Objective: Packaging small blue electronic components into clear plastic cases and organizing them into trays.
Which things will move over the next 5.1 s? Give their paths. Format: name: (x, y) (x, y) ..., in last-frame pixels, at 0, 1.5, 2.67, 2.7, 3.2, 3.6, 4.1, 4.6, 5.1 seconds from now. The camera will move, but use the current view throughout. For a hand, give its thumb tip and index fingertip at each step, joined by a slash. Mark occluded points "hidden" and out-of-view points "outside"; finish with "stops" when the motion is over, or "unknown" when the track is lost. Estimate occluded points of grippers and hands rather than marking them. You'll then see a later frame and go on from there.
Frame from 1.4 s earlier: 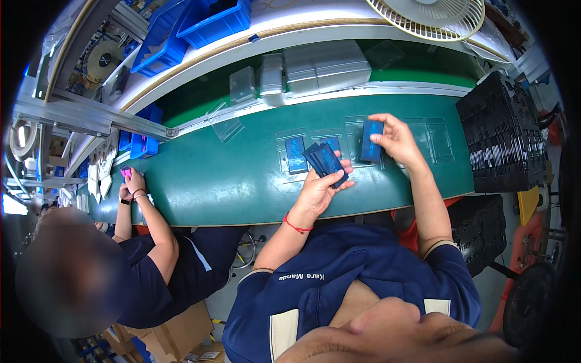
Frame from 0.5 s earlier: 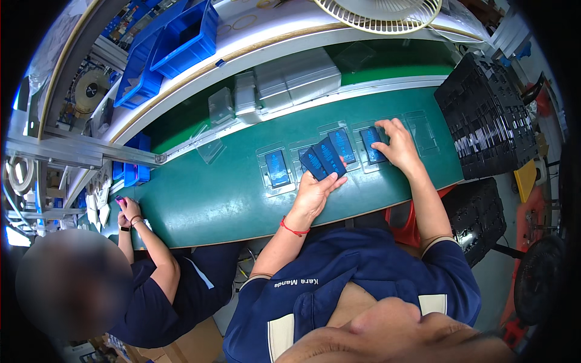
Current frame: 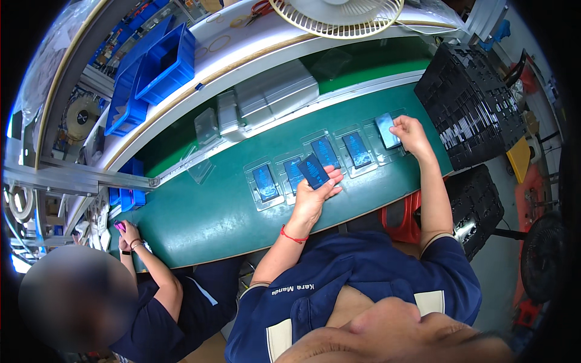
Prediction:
clear case with blue component: (265, 182) (198, 227) (128, 243) stops
clear case with blue component: (293, 173) (223, 215) (135, 243) stops
blue component: (325, 153) (241, 197) (145, 234) stops
blue component: (357, 150) (267, 192) (152, 234) stops
blue component: (388, 131) (293, 186) (166, 231) stops
blue component: (313, 172) (316, 180) (179, 224) stops
clear plastic case: (325, 155) (243, 198) (144, 235) stops
clear plastic case: (357, 152) (265, 196) (148, 235) stops
clear plastic case: (387, 138) (301, 183) (166, 233) stops
clear plastic case: hidden (323, 178) (179, 227) stops
black plastic tray: (495, 93) hidden (498, 85) (498, 86) (504, 214) (475, 209) (459, 212) stops
clear plastic case: (198, 167) (198, 167) (198, 167) (198, 167) (198, 167) (198, 167) (198, 167) (241, 176) (317, 152)
clear plastic case: hidden hidden hidden hidden hidden hidden hidden (234, 180) (312, 153)
left hand: (334, 179)/(332, 168) (244, 211)/(223, 200) (324, 205)/(330, 186) (325, 204)/(330, 185) (320, 201)/(326, 182) (317, 203)/(321, 184) (223, 159)/(206, 154) (264, 190)/(252, 185) (304, 153)/(298, 144)
right hand: (386, 133)/(389, 130) (332, 171)/(327, 155) (482, 104)/(486, 91) (482, 103)/(487, 90) (490, 180)/(499, 183) (458, 186)/(462, 187) (359, 169)/(363, 163) (305, 161)/(303, 149) (328, 134)/(321, 124)

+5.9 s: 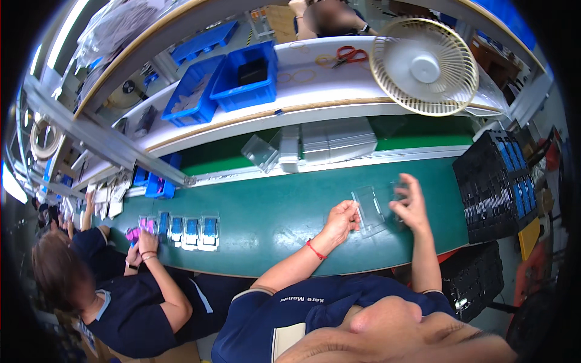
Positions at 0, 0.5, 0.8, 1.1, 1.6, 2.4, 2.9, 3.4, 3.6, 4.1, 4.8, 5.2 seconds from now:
clear plastic case: (398, 204) (416, 205) (427, 205) (436, 205) stops
clear plastic case: (369, 211) (378, 208) (381, 211) (391, 210) (411, 209) stops
clear plastic case: (390, 127) (388, 130) (399, 132) (367, 204) (376, 201) (383, 200) stops
stack of clear plastic cases: (261, 152) (261, 152) (261, 152) (261, 152) (261, 152) (257, 161) (343, 208) (343, 213) (340, 214) (325, 214) (302, 220) (253, 188)
clear plastic case: hidden hidden hidden hidden hidden hidden hidden hidden (342, 217) (359, 219) stops
clear plastic case: hidden hidden hidden hidden hidden hidden hidden hidden hidden hidden (306, 224) (292, 218)
left hand: (355, 203)/(357, 207) (368, 215)/(365, 198) (372, 220)/(375, 208) (322, 191)/(312, 182) (301, 179)/(284, 172) (279, 184)/(269, 179) (327, 204)/(328, 196) (332, 210)/(331, 210) (328, 207)/(328, 208) (313, 206)/(316, 208) (292, 215)/(293, 216) (236, 185)/(239, 184)
right hand: (393, 205)/(404, 175) (385, 139)/(387, 130) (401, 142)/(401, 136) (370, 206)/(365, 199) (386, 225)/(386, 214) (358, 219)/(360, 214) (346, 203)/(347, 183) (333, 221)/(351, 178) (339, 217)/(346, 184) (320, 221)/(333, 184) (296, 226)/(303, 192) (288, 221)/(299, 191)

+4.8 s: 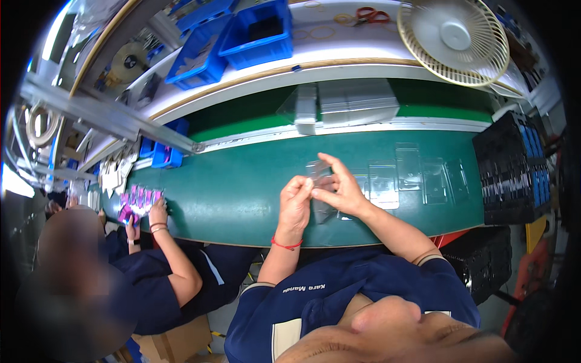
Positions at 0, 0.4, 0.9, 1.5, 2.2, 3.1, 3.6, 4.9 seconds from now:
clear plastic case: (458, 179) (458, 179) (457, 175) (437, 162) (442, 171) stops
clear plastic case: (436, 181) (436, 181) (436, 181) (417, 167) (419, 171) stops
stack of clear plastic cases: (320, 186) (266, 154) (264, 140) stops
clear plastic case: (354, 192) (354, 192) (354, 192) (336, 192) stops
clear plastic case: (323, 191) (309, 184) (309, 178) (305, 193) stops
left hand: (308, 181)/(309, 182) (247, 150)/(251, 150) (347, 218)/(334, 184) (343, 221)/(335, 201) (356, 215)/(354, 198) (352, 213)/(352, 205) (357, 214)/(356, 206) (345, 229)/(344, 223)
right hand: (313, 193)/(320, 156) (304, 188)/(316, 155) (430, 206)/(447, 173) (414, 198)/(425, 167) (548, 171)/(550, 177) (535, 152)/(545, 169) (536, 156)/(546, 172) (540, 144)/(549, 160)

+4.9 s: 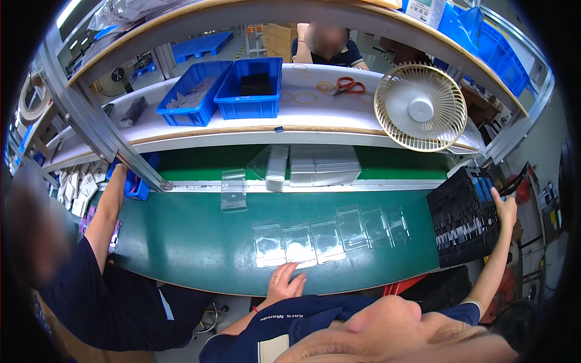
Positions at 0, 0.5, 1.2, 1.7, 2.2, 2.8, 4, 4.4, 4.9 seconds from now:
blue component: hidden hidden hidden hidden hidden hidden (278, 231) (267, 242) (268, 241)
blue component: hidden hidden hidden hidden hidden hidden (249, 263) (260, 262) (301, 245)
blue component: hidden hidden hidden hidden hidden hidden (240, 266) (250, 267) (280, 264)
blue component: hidden hidden hidden hidden hidden hidden (234, 269) (242, 270) (269, 267)
blue component: hidden hidden hidden hidden hidden hidden (240, 266) (248, 269) (268, 267)
blue component: hidden hidden hidden hidden hidden hidden (233, 271) (239, 271) (261, 270)
left hand: (304, 280)/(303, 275) (299, 281)/(297, 277) (299, 280)/(297, 276) (299, 280)/(297, 275) (299, 280)/(297, 275) (322, 279)/(324, 267) (262, 275)/(258, 260) (272, 276)/(264, 260) (291, 277)/(289, 259)
right hand: (493, 189)/(503, 200) (481, 164)/(495, 172) (476, 165)/(490, 173) (474, 166)/(489, 173) (463, 168)/(482, 173) (477, 158)/(476, 167) (279, 226)/(273, 214) (278, 253)/(272, 229) (306, 245)/(305, 226)

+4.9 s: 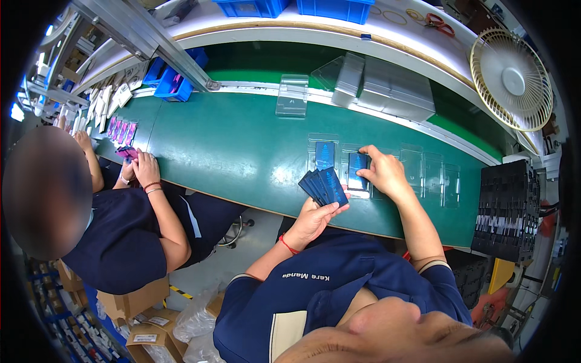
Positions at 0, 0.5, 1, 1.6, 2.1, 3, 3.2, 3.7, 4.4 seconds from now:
clear plastic case: (451, 184) (451, 184) (451, 184) (451, 184) (451, 184) (443, 185) (435, 186) (432, 185) (423, 183)
clear plastic case: (433, 178) (433, 178) (433, 178) (433, 178) (433, 178) (433, 178) (418, 180) (415, 181) (401, 178)
clear plastic case: (412, 169) (412, 169) (412, 169) (412, 169) (412, 169) (412, 169) (394, 172) (391, 173) (375, 168)
clear plastic case: (385, 172) (385, 172) (385, 172) (385, 172) (385, 172) (385, 172) (368, 174) (366, 174) (346, 170)
clear plastic case: (358, 174) (358, 174) (358, 174) (358, 174) (358, 174) (350, 166) (333, 162) (330, 164) (312, 161)
clear plastic case: (324, 156) (324, 156) (324, 156) (324, 156) (324, 156) (317, 159) (300, 156) (299, 156) (282, 156)
blue component: (325, 154) (325, 154) (325, 154) (325, 154) (325, 154) (323, 157) (306, 153) (307, 154) (288, 148)
blue component: (358, 171) (359, 163) (359, 163) (359, 163) (359, 163) (352, 161) (335, 158) (334, 158) (314, 156)
blue component: (333, 187) (392, 173) (393, 169) (393, 169) (393, 169) (393, 169) (374, 171) (371, 171) (348, 165)
blue component: (322, 187) (349, 186) (385, 186) (420, 171) (420, 171) (420, 171) (404, 170) (398, 170) (378, 165)
blue component: (314, 187) (333, 186) (356, 185) (383, 185) (426, 178) (422, 177) (409, 177) (408, 177) (399, 174)
blue component: (308, 189) (328, 186) (349, 181) (367, 182) (360, 179) (441, 183) (434, 184) (432, 183) (422, 180)
left hand: (338, 204)/(340, 184) (353, 207)/(352, 179) (370, 202)/(371, 187) (381, 199)/(382, 187) (374, 193)/(376, 186) (356, 188)/(350, 163) (343, 184)/(334, 159) (340, 182)/(331, 159) (327, 181)/(306, 152)
right hand: (361, 173)/(365, 152) (390, 174)/(392, 155) (383, 184)/(384, 179) (388, 189)/(392, 187) (428, 179)/(441, 181) (446, 187)/(452, 186) (431, 187)/(442, 186) (426, 187)/(440, 186) (398, 213)/(405, 180)

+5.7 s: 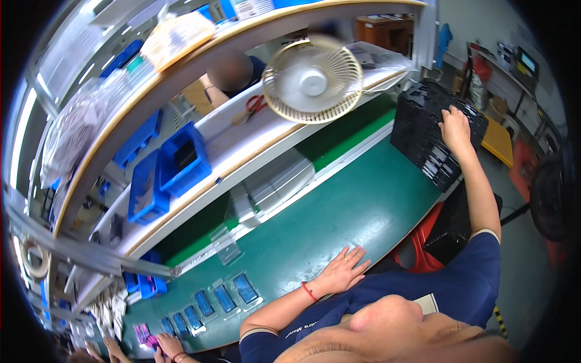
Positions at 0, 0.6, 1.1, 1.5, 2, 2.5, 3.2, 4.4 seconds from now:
black plastic tray: (447, 107) (507, 149) (477, 218) (461, 218) stops
stack of clear plastic cases: (226, 245) (226, 245) (226, 245) (226, 245) (226, 245) (226, 245) (219, 244) (306, 220)
left hand: (363, 276)/(368, 260) (361, 271)/(366, 255) (359, 270)/(364, 253) (366, 271)/(371, 254) (367, 268)/(370, 252) (251, 244)/(229, 243) (236, 249)/(220, 254) (296, 234)/(296, 232)
right hand: (441, 125)/(444, 112) (488, 146)/(494, 145) (459, 208)/(459, 209) (446, 190)/(452, 185) (359, 158)/(364, 143) (363, 159)/(368, 144) (362, 160)/(367, 145) (324, 220)/(320, 205)

